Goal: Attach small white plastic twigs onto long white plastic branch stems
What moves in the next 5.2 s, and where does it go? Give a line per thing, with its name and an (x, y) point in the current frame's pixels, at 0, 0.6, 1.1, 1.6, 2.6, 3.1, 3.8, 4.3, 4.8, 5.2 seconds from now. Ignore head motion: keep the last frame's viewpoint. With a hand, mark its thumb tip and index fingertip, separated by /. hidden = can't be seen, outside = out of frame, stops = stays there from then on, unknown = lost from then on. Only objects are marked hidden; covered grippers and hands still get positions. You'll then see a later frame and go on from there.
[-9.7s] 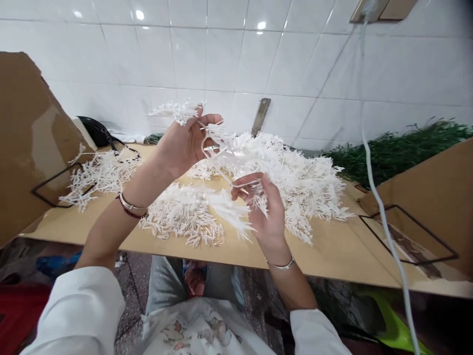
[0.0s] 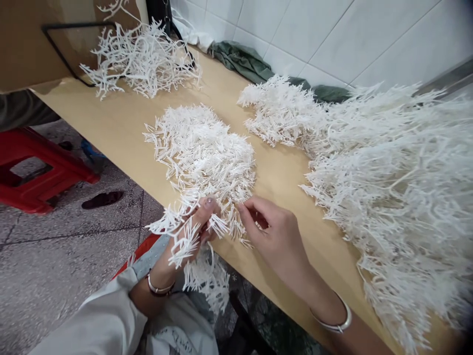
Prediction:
white plastic branch stem with twigs: (194, 247) (191, 239) (195, 239) (189, 262) (201, 254) (199, 253) (195, 250) (219, 259) (227, 252) (224, 243)
left hand: (216, 197)/(210, 224) (214, 197)/(209, 219) (231, 212)/(219, 222) (223, 194)/(208, 218) (236, 216)/(225, 230) (221, 192)/(215, 221) (239, 270)/(226, 194) (248, 268)/(244, 208) (196, 248)/(225, 235) (239, 245)/(231, 256)
right hand: (239, 206)/(248, 222) (238, 208)/(246, 225) (229, 226)/(225, 232) (234, 223)/(239, 245) (236, 225)/(238, 249) (253, 193)/(275, 219) (242, 226)/(250, 238) (244, 237)/(253, 263) (256, 214)/(265, 245) (247, 216)/(248, 240)

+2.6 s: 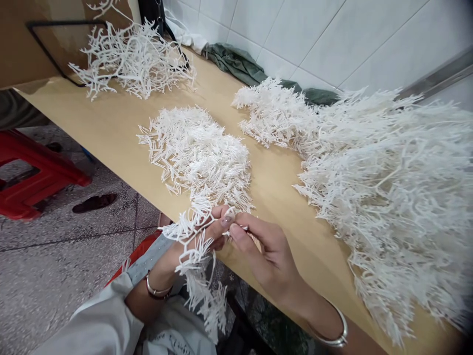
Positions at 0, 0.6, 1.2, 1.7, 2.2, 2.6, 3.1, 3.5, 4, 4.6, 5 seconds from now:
white plastic branch stem with twigs: (198, 258) (197, 257) (192, 255) (216, 263) (224, 256) (221, 246) (211, 250) (211, 252) (202, 271) (207, 269) (203, 256)
left hand: (232, 218)/(221, 232) (217, 196)/(212, 224) (236, 274)/(222, 196) (245, 271)/(240, 211) (193, 252)/(222, 237) (236, 248)/(229, 259) (212, 221)/(223, 218) (218, 230)/(215, 249) (222, 241)/(211, 252) (223, 230)/(221, 246) (213, 232)/(214, 234)
right hand: (233, 228)/(235, 251) (248, 195)/(270, 220) (238, 229)/(246, 241) (240, 241)/(250, 266) (252, 217)/(261, 247) (244, 219)/(245, 243) (232, 242)/(229, 228) (228, 238)/(233, 247) (234, 245)/(240, 265) (234, 238)/(239, 257) (223, 249)/(221, 253)

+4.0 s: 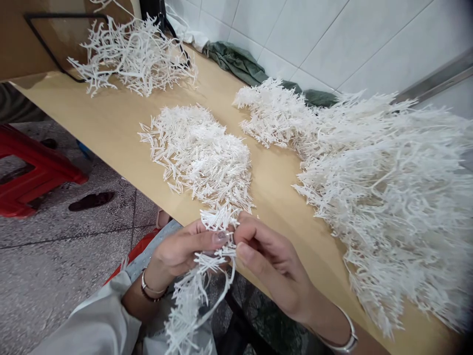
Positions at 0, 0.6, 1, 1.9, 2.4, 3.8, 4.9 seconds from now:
white plastic branch stem with twigs: (207, 268) (212, 266) (207, 254) (212, 273) (214, 265) (204, 280) (215, 265)
left hand: (228, 239)/(215, 249) (228, 228)/(225, 244) (216, 230)/(217, 232) (232, 229)/(209, 250) (219, 211)/(202, 239) (224, 240)/(209, 254) (232, 212)/(221, 236)
right hand: (239, 243)/(244, 262) (239, 236)/(243, 255) (227, 247)/(225, 250) (235, 244)/(243, 271) (246, 206)/(256, 225) (233, 264)/(248, 288) (211, 250)/(220, 242)

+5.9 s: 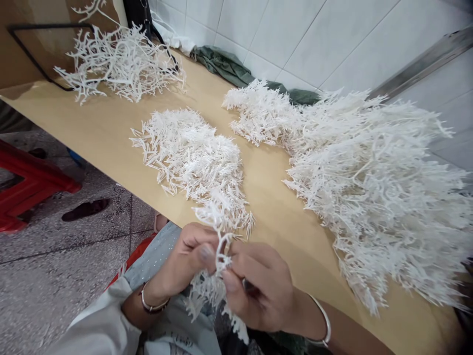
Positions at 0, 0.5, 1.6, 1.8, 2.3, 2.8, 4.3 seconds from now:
white plastic branch stem with twigs: (218, 271) (206, 273) (215, 275) (219, 278) (223, 264) (221, 255) (215, 247)
left hand: (207, 242)/(202, 270) (221, 222)/(208, 243) (213, 258)/(190, 264) (222, 251)/(195, 264) (210, 237)/(196, 264) (222, 228)/(211, 258) (183, 229)/(173, 247)
right hand: (223, 274)/(240, 301) (226, 233)/(222, 234) (214, 279)/(239, 307) (219, 279)/(236, 298) (242, 236)/(247, 267) (237, 195)/(245, 199) (260, 215)/(238, 208)

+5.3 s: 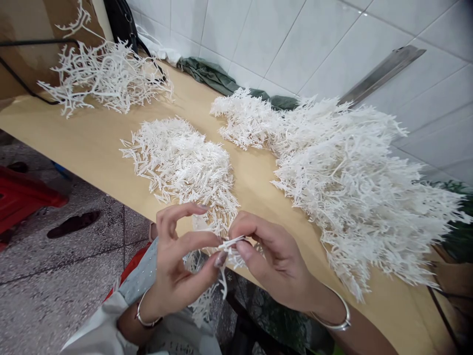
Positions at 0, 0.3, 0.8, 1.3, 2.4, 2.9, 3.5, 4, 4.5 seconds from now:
white plastic branch stem with twigs: (211, 268) (214, 268) (209, 268) (197, 279) (199, 252) (203, 264) (199, 262) (201, 259) (203, 264)
left hand: (218, 245)/(217, 241) (223, 250)/(221, 254) (222, 248)/(229, 246) (214, 259)/(206, 271) (205, 221)/(208, 230) (212, 236)/(204, 251) (209, 232)/(211, 244) (214, 228)/(215, 238) (215, 235)/(218, 255)
right hand: (236, 243)/(231, 251) (234, 237)/(231, 248) (230, 239)/(236, 255) (227, 250)/(242, 272) (230, 217)/(214, 221) (218, 245)/(228, 258) (229, 201)/(235, 212) (226, 213)/(230, 227) (223, 239)/(239, 260)

